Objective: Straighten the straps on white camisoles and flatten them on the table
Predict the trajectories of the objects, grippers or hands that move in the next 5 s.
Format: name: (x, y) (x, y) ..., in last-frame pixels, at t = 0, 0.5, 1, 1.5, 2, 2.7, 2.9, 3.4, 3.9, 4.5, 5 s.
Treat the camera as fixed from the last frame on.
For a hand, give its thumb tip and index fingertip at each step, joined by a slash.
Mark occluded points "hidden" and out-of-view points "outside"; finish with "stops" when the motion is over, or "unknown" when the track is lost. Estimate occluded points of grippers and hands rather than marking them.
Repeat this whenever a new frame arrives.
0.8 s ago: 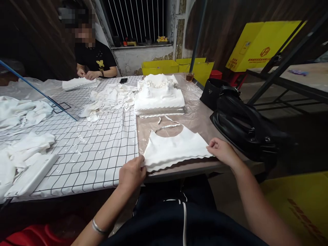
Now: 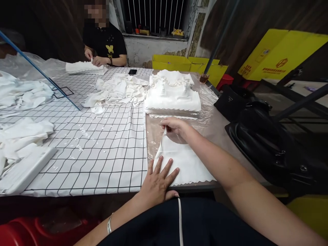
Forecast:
white camisole with scalloped hem: (183, 164) (184, 166) (184, 167) (182, 167) (177, 169) (177, 169) (177, 168) (179, 165) (178, 168) (182, 160) (177, 164)
left hand: (179, 198)/(179, 170) (167, 159)/(164, 156) (165, 158)/(158, 158) (166, 136)/(168, 136) (163, 135)/(167, 134) (162, 136)/(167, 134) (163, 135)/(167, 134) (160, 140)/(161, 134) (151, 162)/(157, 156) (169, 165)/(168, 157) (170, 126)/(173, 128)
right hand: (158, 126)/(162, 126) (165, 108)/(164, 103) (184, 112)/(185, 116) (179, 143)/(183, 146) (166, 148)/(168, 152) (163, 140)/(167, 145) (162, 144)/(165, 147) (186, 154)/(185, 162) (178, 143)/(178, 144) (178, 172)/(173, 175) (177, 169)/(175, 171)

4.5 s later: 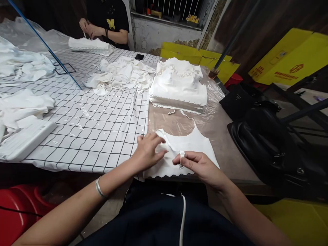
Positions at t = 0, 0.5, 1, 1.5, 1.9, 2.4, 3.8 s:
white camisole with scalloped hem: (182, 149) (176, 153) (176, 156) (179, 158) stops
left hand: (167, 154)/(168, 146) (173, 116)/(175, 118) (164, 147)/(158, 145) (163, 150)/(159, 151) stops
right hand: (178, 158)/(172, 162) (177, 156)/(174, 158) (169, 134)/(172, 135) (162, 142)/(164, 143) (159, 145)/(164, 146) (162, 147)/(166, 148) (163, 148)/(165, 147)

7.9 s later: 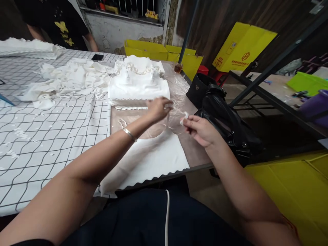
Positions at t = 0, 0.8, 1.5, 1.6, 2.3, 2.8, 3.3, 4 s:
white camisole with scalloped hem: (151, 157) (150, 161) (151, 165) (151, 164) (145, 160) (146, 159) (150, 155) (155, 153)
left hand: (172, 110)/(173, 108) (158, 149)/(156, 151) (157, 149)/(154, 152) (158, 149)/(154, 153) (165, 182)/(168, 162) (165, 185)/(168, 163) (167, 189)/(172, 166) (123, 168)/(114, 166)
right hand: (181, 119)/(183, 121) (156, 137)/(160, 137) (156, 145)/(158, 146) (158, 145)/(160, 146) (156, 136)/(160, 132) (152, 143)/(158, 140) (163, 110)/(163, 111) (188, 142)/(190, 143)

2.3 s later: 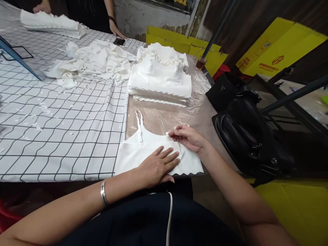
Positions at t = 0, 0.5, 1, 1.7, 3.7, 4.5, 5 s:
white camisole with scalloped hem: (158, 154) (158, 154) (162, 150) (168, 149) outside (163, 82) (161, 79)
left hand: (176, 180)/(180, 160) (175, 183)/(180, 162) (176, 187)/(184, 165) (136, 158)/(126, 155) outside (139, 74)/(132, 71) (139, 69)/(134, 68)
right hand: (173, 132)/(177, 129) (165, 138)/(173, 137) (181, 106)/(182, 107) (203, 144)/(205, 146) unknown

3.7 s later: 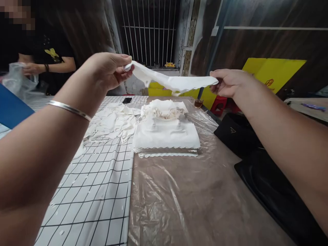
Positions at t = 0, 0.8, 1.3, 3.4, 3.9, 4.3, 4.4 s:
white camisole with scalloped hem: (172, 82) (168, 133) (165, 129) (169, 130) stops
white camisole with scalloped hem: hidden hidden hidden hidden hidden (79, 126) (87, 138)
left hand: (131, 65)/(132, 65) (144, 130)/(137, 129) (144, 125)/(139, 124) unknown

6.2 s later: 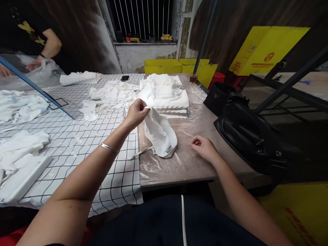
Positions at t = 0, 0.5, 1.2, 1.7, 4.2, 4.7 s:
white camisole with scalloped hem: (160, 133) (165, 115) (167, 138) (162, 136) (178, 125) (175, 151)
left hand: (148, 109)/(146, 108) (158, 81)/(160, 74) (170, 145)/(167, 139) (173, 148)/(171, 147) unknown
right hand: (186, 144)/(190, 144) (165, 128)/(167, 124) (191, 137)/(194, 134) (182, 148)/(180, 143) (216, 136)/(220, 137) (206, 157)/(209, 161)

